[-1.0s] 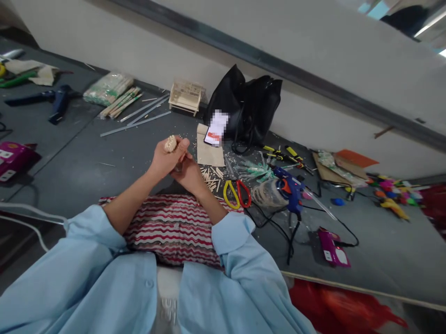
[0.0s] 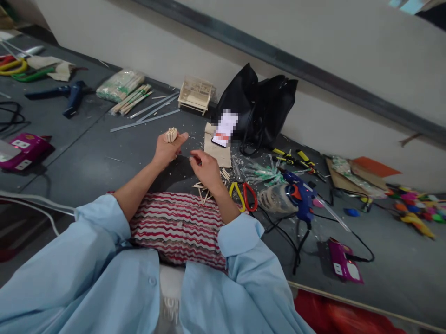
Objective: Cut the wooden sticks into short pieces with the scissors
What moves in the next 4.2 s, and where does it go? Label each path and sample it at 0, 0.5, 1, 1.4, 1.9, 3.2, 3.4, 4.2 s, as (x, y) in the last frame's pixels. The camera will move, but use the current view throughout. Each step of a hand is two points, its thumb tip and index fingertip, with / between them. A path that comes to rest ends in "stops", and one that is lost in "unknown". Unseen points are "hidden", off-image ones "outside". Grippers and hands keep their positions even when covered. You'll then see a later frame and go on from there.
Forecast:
bundle of wooden sticks: (171, 136) (171, 137) (195, 155) (189, 153) (182, 146) (167, 150) (167, 155) (160, 155)
left hand: (188, 133)/(178, 142) (186, 136)/(175, 146) (199, 158)/(193, 164) (198, 153)/(190, 160) (195, 149)/(185, 155) (175, 152)/(164, 150) (173, 155)/(165, 150) (205, 157)/(204, 161)
right hand: (191, 157)/(187, 154) (192, 156)/(188, 152) (182, 153)/(184, 147) (179, 155)/(184, 143) (188, 151)/(189, 143) (205, 149)/(207, 157) (207, 150)/(209, 157) (237, 185)/(241, 180)

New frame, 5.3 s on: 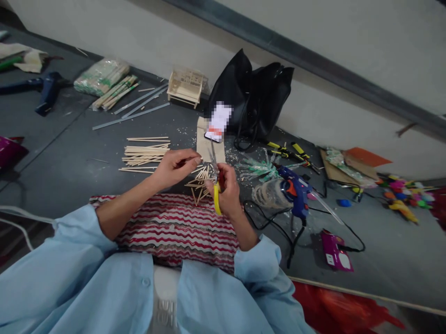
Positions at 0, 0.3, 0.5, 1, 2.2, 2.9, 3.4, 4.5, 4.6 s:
scissors with yellow and red handles: (217, 178) (212, 182) (221, 178) (221, 177) (221, 176) (218, 177) (211, 180) (208, 183) (209, 184)
bundle of wooden sticks: (146, 154) (146, 154) (146, 154) (152, 157) (157, 149) (164, 134) (147, 124) (149, 133) (150, 133)
single wooden stick: (191, 160) (194, 167) (178, 147) hidden hidden hidden hidden hidden hidden
left hand: (200, 159)/(200, 164) (203, 168)/(204, 173) (181, 151)/(181, 150) (156, 149)/(160, 152) (151, 155)/(155, 148) (159, 145)/(158, 137) (166, 128)/(154, 130) (166, 127)/(159, 138) (167, 129)/(160, 137)
right hand: (207, 180)/(215, 166) (202, 187)/(207, 172) (211, 180)/(219, 167) (213, 178)/(219, 166) (212, 177)/(219, 166) (210, 178)/(217, 166) (206, 181)/(210, 169) (207, 187)/(209, 172) (208, 188)/(208, 173)

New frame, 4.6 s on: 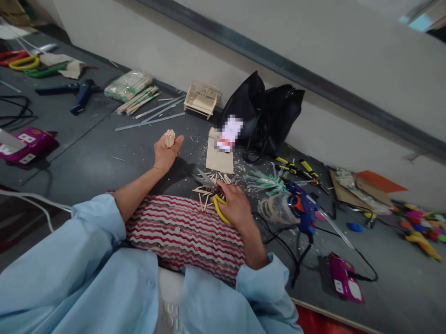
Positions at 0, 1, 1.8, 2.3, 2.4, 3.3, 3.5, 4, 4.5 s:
bundle of wooden sticks: (169, 139) (173, 136) (177, 137) (176, 139) (174, 139) (175, 141) (176, 140) (170, 141) (165, 151)
single wooden stick: hidden hidden hidden hidden hidden hidden hidden (205, 148) (203, 175)

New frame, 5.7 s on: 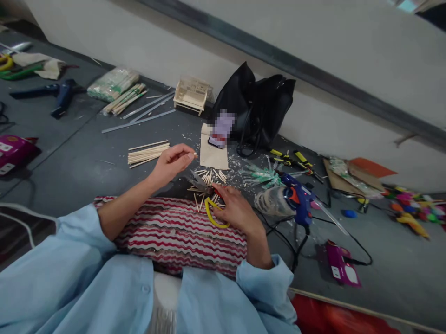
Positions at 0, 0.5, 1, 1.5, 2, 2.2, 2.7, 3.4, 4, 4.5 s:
scissors with yellow and red handles: (210, 196) (224, 185) (214, 192) stops
single wooden stick: (191, 154) (191, 156) (197, 173) (198, 175) (198, 175) stops
left hand: (195, 154)/(195, 158) (193, 154)/(193, 160) (205, 177)/(204, 179) (204, 179)/(204, 181) (206, 179)/(205, 182) (205, 180)/(204, 181) (204, 181)/(205, 183) (202, 182)/(204, 183) (204, 178)/(195, 184) (203, 178)/(203, 182)
right hand: (216, 207)/(212, 184) (219, 190)/(217, 175) (214, 200)/(209, 175) (208, 196)/(206, 177) (211, 198)/(206, 178) (211, 198)/(206, 178) (211, 198)/(206, 179) (209, 201)/(206, 180) (213, 198)/(208, 179) (211, 196)/(208, 176)

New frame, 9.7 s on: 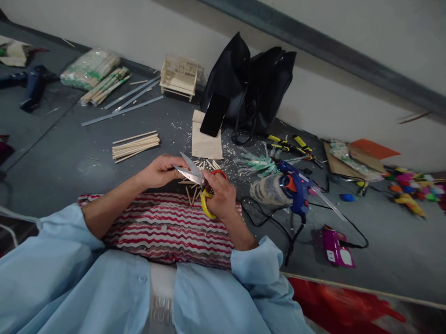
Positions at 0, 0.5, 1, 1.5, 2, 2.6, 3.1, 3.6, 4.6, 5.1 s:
scissors with yellow and red handles: (202, 183) (203, 182) (203, 183) (203, 183) (203, 182) (220, 168) (220, 169) (218, 171) (216, 171) (214, 170)
single wooden stick: (179, 168) (180, 167) (180, 168) (180, 168) (179, 167) (144, 127) hidden hidden (163, 130) (160, 130)
left hand: (188, 175)/(189, 176) (189, 169)/(187, 178) (190, 176)/(184, 179) (190, 174)/(189, 178) (190, 174)/(190, 177) (153, 135)/(151, 140) (145, 145)/(145, 148) (144, 149)/(144, 151) (169, 127)/(174, 135) (167, 131)/(168, 142)
right hand: (204, 188)/(198, 171) (205, 188)/(199, 169) (205, 189)/(197, 169) (204, 190)/(196, 170) (205, 188)/(198, 170) (217, 174)/(218, 160) (218, 174)/(218, 160) (216, 175)/(216, 160) (214, 176)/(213, 161) (213, 177)/(212, 161)

